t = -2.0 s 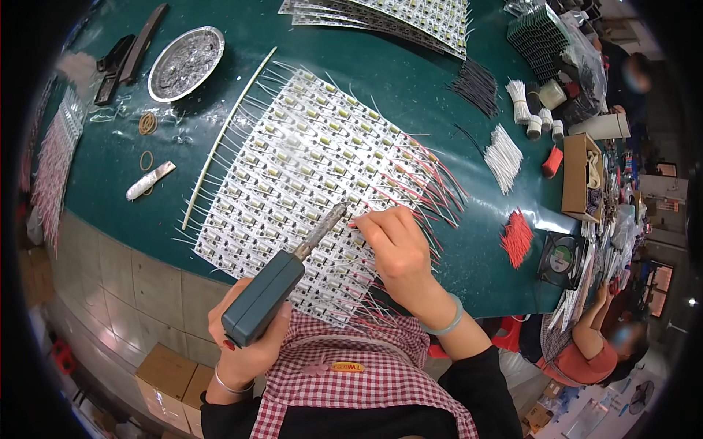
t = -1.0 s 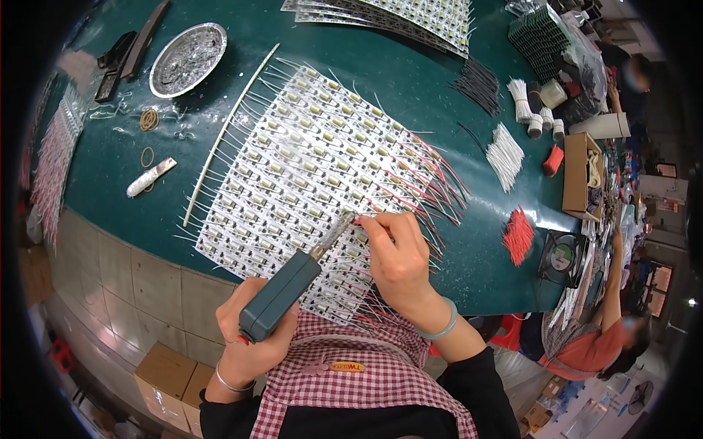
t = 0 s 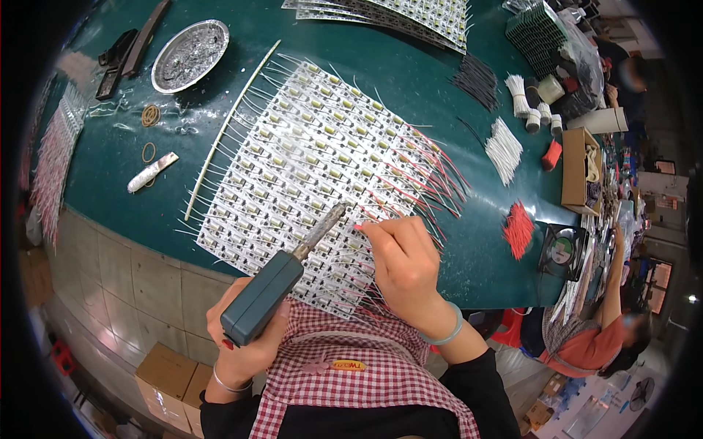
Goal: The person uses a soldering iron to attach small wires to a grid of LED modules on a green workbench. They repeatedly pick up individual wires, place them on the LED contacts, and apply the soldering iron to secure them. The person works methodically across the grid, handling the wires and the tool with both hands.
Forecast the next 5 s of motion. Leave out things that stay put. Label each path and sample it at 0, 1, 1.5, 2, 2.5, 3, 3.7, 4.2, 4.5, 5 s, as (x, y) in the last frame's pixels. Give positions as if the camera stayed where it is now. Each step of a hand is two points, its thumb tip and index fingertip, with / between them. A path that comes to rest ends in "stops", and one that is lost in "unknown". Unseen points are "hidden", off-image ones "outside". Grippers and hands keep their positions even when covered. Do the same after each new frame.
dark green soldering gun: (277, 278) (286, 285) (274, 287) (270, 295) (275, 297) (264, 300) (262, 308) (267, 309) (267, 309) (258, 313)
small bunch of red wires: (360, 228) (354, 227) (354, 226) (347, 243) (346, 240) (347, 239) (338, 252) stops
left hand: (283, 306)/(273, 287) (285, 310)/(276, 300) (277, 315)/(270, 299) (273, 323)/(263, 305) (275, 320)/(267, 309) (271, 326)/(263, 313) (267, 334)/(256, 317) (269, 332)/(260, 320) (269, 334)/(260, 322) (263, 339)/(253, 323)
right hand: (376, 242)/(370, 226) (369, 244)/(362, 226) (364, 240)/(362, 228) (358, 257)/(354, 245) (357, 254)/(352, 242) (357, 254)/(353, 242) (353, 265)/(345, 255) stops

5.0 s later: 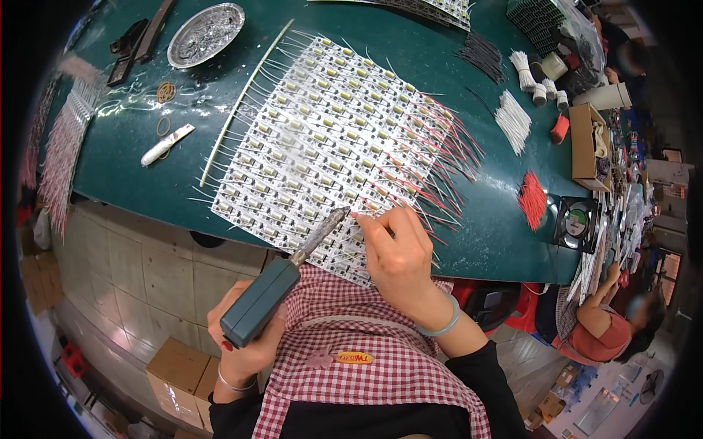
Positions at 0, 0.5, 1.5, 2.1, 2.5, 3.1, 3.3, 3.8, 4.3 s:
dark green soldering gun: (275, 283) (270, 288) (281, 291) (271, 298) (269, 305) (274, 307) (275, 307) (259, 310) (230, 288)
small bunch of red wires: (357, 216) (355, 234) (352, 232) (352, 231) (349, 245) (346, 244) (347, 244) (344, 243) hidden
left hand: (279, 311)/(269, 293) (277, 317)/(266, 298) (279, 317)/(271, 304) (275, 324)/(266, 305) (275, 329)/(265, 313) (278, 329)/(268, 318) (279, 328)/(269, 318) (270, 333)/(258, 316) (248, 310)/(233, 291)
right hand: (369, 230)/(363, 219) (367, 246)/(360, 233) (363, 243)/(358, 234) (363, 240)/(358, 233) (356, 252)/(353, 246) (352, 252)/(351, 249) (353, 251)/(352, 249) (351, 251)/(351, 250) (518, 214)/(521, 211)

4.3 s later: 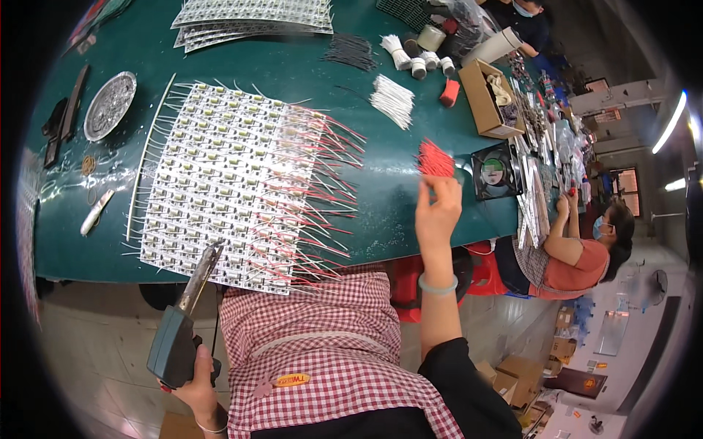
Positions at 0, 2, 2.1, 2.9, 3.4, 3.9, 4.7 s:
dark green soldering gun: (177, 329) (203, 350) (203, 349) (217, 345) (218, 346) (215, 347) (211, 347)
short red wire: (426, 176) (256, 275) (258, 274) (257, 271) stops
left hand: (198, 346)/(180, 331) (224, 366)/(207, 354) (224, 366)/(207, 354) (231, 365)/(221, 358) (230, 363)/(220, 358) (229, 368)/(218, 359) (224, 367)/(212, 359)
right hand: (422, 184)/(425, 180) (267, 277)/(260, 273) (267, 276)/(261, 272) (266, 272)/(266, 274) stops

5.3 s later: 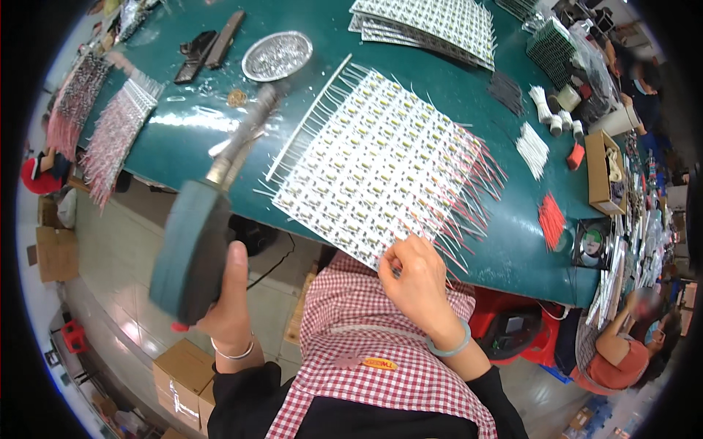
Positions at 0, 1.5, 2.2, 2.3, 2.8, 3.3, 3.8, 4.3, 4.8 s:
dark green soldering gun: (199, 225) (268, 119) (320, 120) (326, 122) (350, 128) (359, 131) (358, 128) (360, 133) (390, 153)
small bunch of white wires: hidden (529, 159) (492, 133) (492, 132) (490, 129) (525, 144) (504, 129) (473, 129) (453, 131)
left hand: (222, 244)/(197, 225) (297, 160)/(271, 123) (346, 158)/(315, 125) (354, 160)/(320, 125) (376, 165)/(350, 131) (379, 164)/(353, 133) (382, 164)/(357, 132) (384, 169)/(364, 138) (400, 184)/(388, 165)
right hand: (384, 258)/(391, 262) (532, 159)/(534, 154) (503, 152)/(505, 149) (497, 153)/(500, 151) (501, 146)/(499, 137) (526, 141)/(525, 136) (515, 142)/(511, 130) (484, 146)/(479, 135) (458, 152)/(454, 132)

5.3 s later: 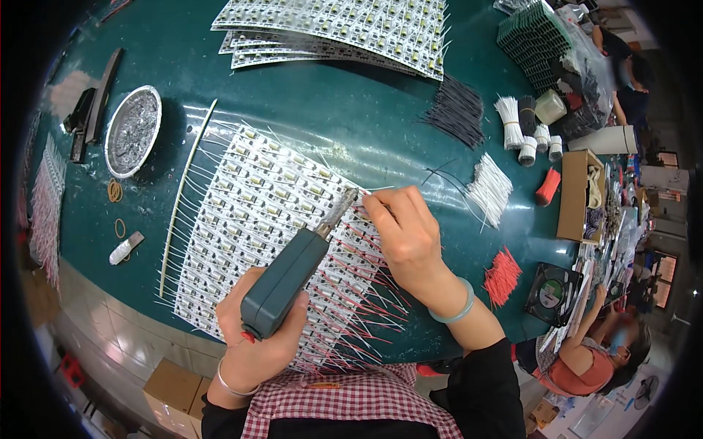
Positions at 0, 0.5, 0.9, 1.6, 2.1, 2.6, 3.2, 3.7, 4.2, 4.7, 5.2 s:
dark green soldering gun: (298, 261) (305, 263) (289, 269) (281, 276) (289, 278) (287, 281) (282, 282) (291, 278) (101, 240) (249, 292) (278, 296)
small bunch of white wires: (370, 193) (371, 193) (369, 193) (363, 208) (360, 208) (359, 208) (360, 208) (359, 208) (360, 207) (354, 225) (352, 224)
left hand: (300, 296)/(290, 282) (305, 296)/(291, 291) (296, 303)/(285, 284) (291, 310)/(279, 292) (290, 311)/(278, 298) (289, 313)/(278, 304) (288, 314)/(277, 297) (293, 309)/(283, 299) (130, 268)/(114, 251) (268, 325)/(251, 300) (284, 326)/(273, 312)
right hand: (378, 223)/(373, 197) (377, 222)/(372, 198) (378, 222)/(372, 198) (373, 235)/(366, 210) (373, 236)/(364, 211) (373, 237)/(364, 212) (375, 236)/(365, 211) (374, 235)/(363, 211) (372, 233)/(362, 211) (364, 251)/(356, 227) (366, 250)/(355, 228)

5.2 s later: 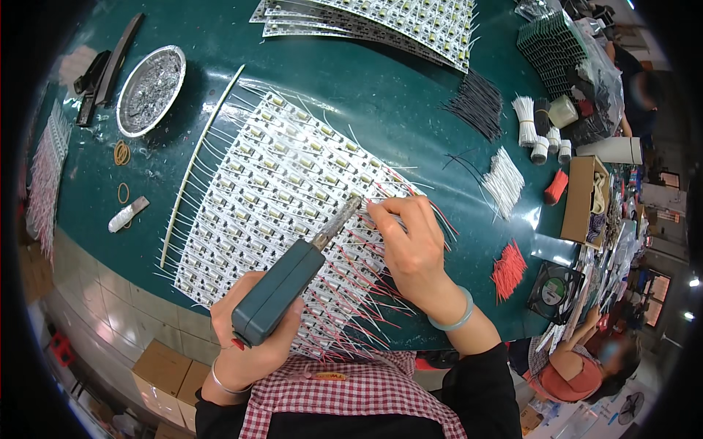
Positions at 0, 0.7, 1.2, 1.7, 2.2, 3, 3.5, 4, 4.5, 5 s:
dark green soldering gun: (291, 271) (284, 277) (274, 281) (283, 286) (292, 287) (278, 288) (289, 283) (284, 285) (286, 284) (279, 287)
small bunch of white wires: (372, 202) (372, 201) (370, 214) (363, 216) stops
left hand: (295, 303)/(285, 289) (290, 307)/(283, 294) (285, 311)/(275, 289) (287, 316)/(276, 302) stops
right hand: (383, 230)/(375, 206) (383, 228)/(376, 206) (379, 240)/(374, 215) (374, 244)/(367, 220) (375, 243)/(366, 220) (376, 238)/(368, 220) stops

